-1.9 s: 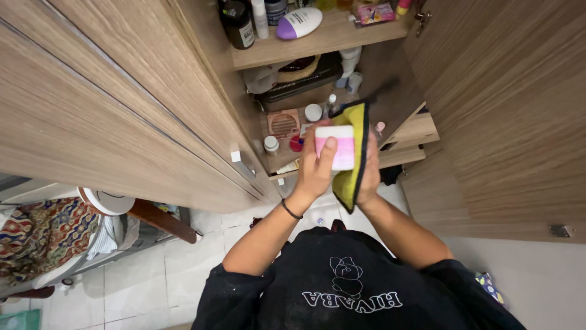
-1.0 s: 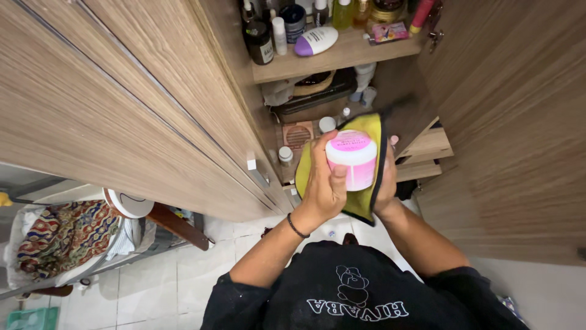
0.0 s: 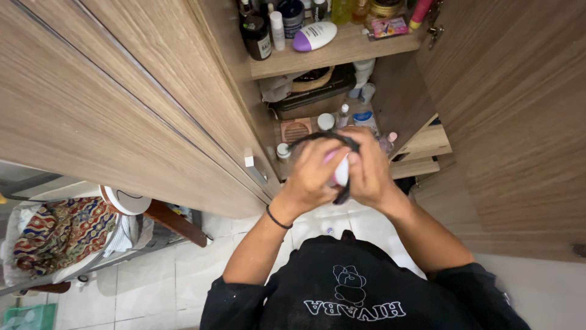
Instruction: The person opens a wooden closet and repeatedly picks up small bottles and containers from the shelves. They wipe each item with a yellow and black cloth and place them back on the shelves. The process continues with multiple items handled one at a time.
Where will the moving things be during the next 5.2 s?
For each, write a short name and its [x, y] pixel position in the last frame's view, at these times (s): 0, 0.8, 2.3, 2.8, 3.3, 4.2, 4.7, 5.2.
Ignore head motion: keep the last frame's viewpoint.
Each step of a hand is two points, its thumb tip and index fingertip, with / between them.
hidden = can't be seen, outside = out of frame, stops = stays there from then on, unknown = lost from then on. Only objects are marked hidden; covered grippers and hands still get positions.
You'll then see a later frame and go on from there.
pink jar with white lid: [339, 168] [360, 172] hidden hidden hidden hidden hidden hidden
yellow and black cloth: [335, 147] [362, 134] [408, 188] [405, 193] [392, 199] [330, 184] [349, 189] [339, 184]
left hand: [345, 178]/[347, 147] [369, 200]/[360, 142] unknown
right hand: [351, 155]/[347, 133] [375, 122]/[364, 127] [420, 160]/[407, 166] [413, 164]/[404, 168] [407, 174]/[397, 177] [362, 182]/[359, 172] [365, 180]/[378, 165] [366, 184]/[368, 175]

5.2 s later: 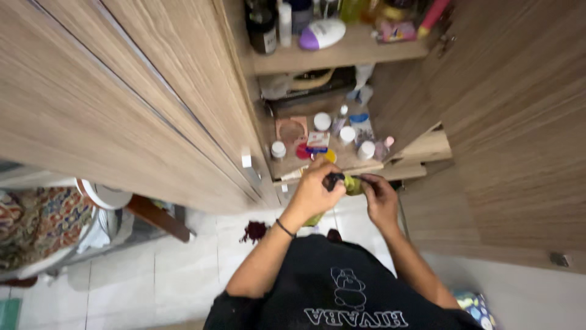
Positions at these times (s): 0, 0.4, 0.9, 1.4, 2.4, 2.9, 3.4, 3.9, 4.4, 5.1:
yellow and black cloth: [341, 186] [388, 216] [390, 201] [372, 197] [359, 172] [373, 188] [344, 186] [353, 184] [376, 179] [336, 178]
cream tube with yellow label: [294, 174] [294, 174] [305, 165] [310, 167] [337, 194] [356, 171] [365, 170] [331, 192] [318, 170] [355, 162]
left hand: [341, 182]/[340, 174] [309, 163]/[306, 144] [293, 174]/[293, 162] [307, 189]/[297, 177] [340, 206]/[345, 181] [345, 200]/[347, 177] [335, 207]/[341, 185] [336, 206]/[337, 186] [306, 193]/[314, 177] [325, 192]/[328, 191]
right hand: [365, 186]/[368, 177] [415, 201]/[412, 194] [424, 196]/[423, 191] [394, 193]/[389, 181] [361, 175]/[357, 154] [381, 166]/[369, 154] [355, 183]/[351, 172] [379, 165]/[361, 158] [408, 159]/[384, 145] [339, 182]/[336, 177]

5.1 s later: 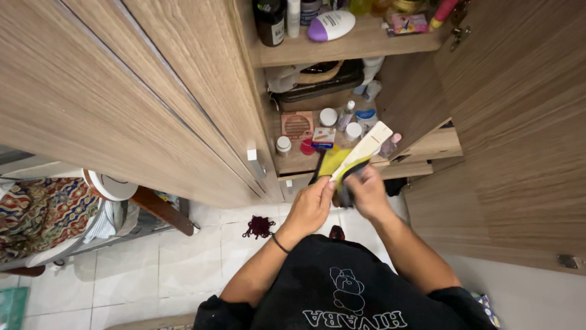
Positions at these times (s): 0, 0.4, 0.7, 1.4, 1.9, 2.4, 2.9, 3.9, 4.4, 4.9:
yellow and black cloth: [342, 172] [355, 171] [353, 169] [335, 174] [336, 178] [338, 211] [386, 186] [421, 196] [415, 207] [385, 200]
cream tube with yellow label: [363, 150] [366, 159] [367, 152] [365, 139] [309, 174] [318, 182] [305, 139] hidden hidden hidden
left hand: [331, 186]/[334, 185] [342, 188]/[345, 194] [343, 184]/[340, 187] [333, 178]/[337, 195] [330, 184]/[326, 172] [336, 188]/[339, 177] [311, 145]/[304, 128] unknown
right hand: [345, 176]/[342, 171] [383, 150]/[374, 145] [372, 152]/[363, 148] [349, 173]/[338, 166] [343, 192]/[342, 174] [359, 184]/[357, 171] [398, 176]/[395, 167] [446, 179]/[442, 171] [436, 182]/[430, 176] [397, 178]/[399, 167]

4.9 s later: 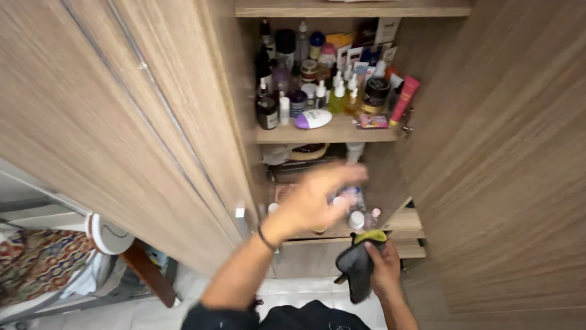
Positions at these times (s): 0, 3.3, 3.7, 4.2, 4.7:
yellow and black cloth: [358, 266] [266, 176] [301, 220] [360, 261] [383, 268]
left hand: [348, 198]/[358, 177] [251, 160]/[254, 147] [291, 225]/[298, 210] [304, 247]/[303, 239] [280, 217]/[276, 199]
right hand: [368, 244]/[370, 234] [303, 1]/[308, 9] [304, 233]/[305, 210] [385, 259]/[384, 257] [417, 268]/[426, 267]

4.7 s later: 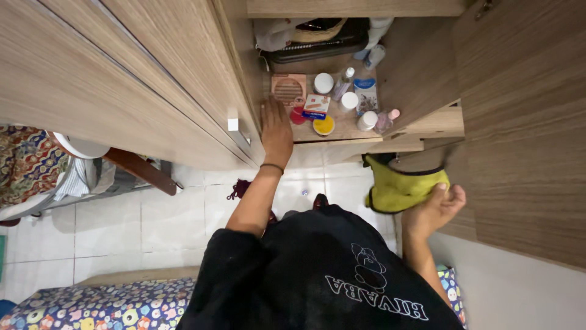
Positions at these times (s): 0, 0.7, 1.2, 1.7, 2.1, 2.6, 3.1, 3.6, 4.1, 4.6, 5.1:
yellow and black cloth: [403, 185] [363, 179] [327, 176] [320, 174] [339, 179] [331, 182] [336, 148] [361, 154] [316, 175] [323, 178] [347, 155]
white pill bottle with cream label: [281, 126] [306, 140] [304, 170] [300, 167] [317, 178] [322, 164] [303, 177] [305, 168] [301, 174] [316, 150] [326, 137]
left hand: [284, 123]/[278, 101] [305, 157]/[289, 131] [316, 186]/[306, 151] [293, 161]/[301, 139] [318, 182]/[313, 145] [324, 174]/[316, 138] [275, 166]/[313, 140] [316, 191]/[315, 153] [315, 186]/[304, 147] [330, 161]/[321, 135] [319, 146]/[318, 110]
right hand: [443, 188]/[454, 186] [400, 181]/[396, 158] [329, 164]/[339, 138] [326, 166]/[333, 160] [338, 168]/[346, 156] [331, 181]/[343, 182] [351, 144]/[348, 136] [386, 143]/[385, 136] [314, 148]/[311, 144] [345, 135]/[336, 130] [355, 155]/[356, 133]

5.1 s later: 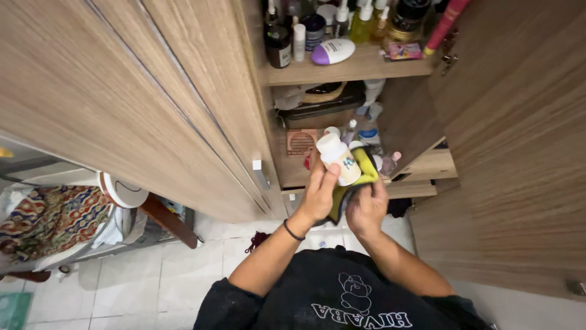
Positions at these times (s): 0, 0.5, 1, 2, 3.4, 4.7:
yellow and black cloth: [357, 179] [349, 200] [341, 185] [345, 198] [364, 208] [411, 231]
white pill bottle with cream label: [339, 159] [342, 168] [327, 164] [342, 180] [349, 176] hidden
left hand: [334, 167]/[331, 141] [342, 182]/[337, 157] [332, 176]/[330, 153] [355, 187]/[346, 162] [342, 163]/[344, 156] unknown
right hand: [364, 179]/[363, 160] [352, 183]/[351, 155] [343, 193]/[342, 166] [350, 162]/[340, 154] [432, 183]/[377, 179] [460, 197]/[438, 200]

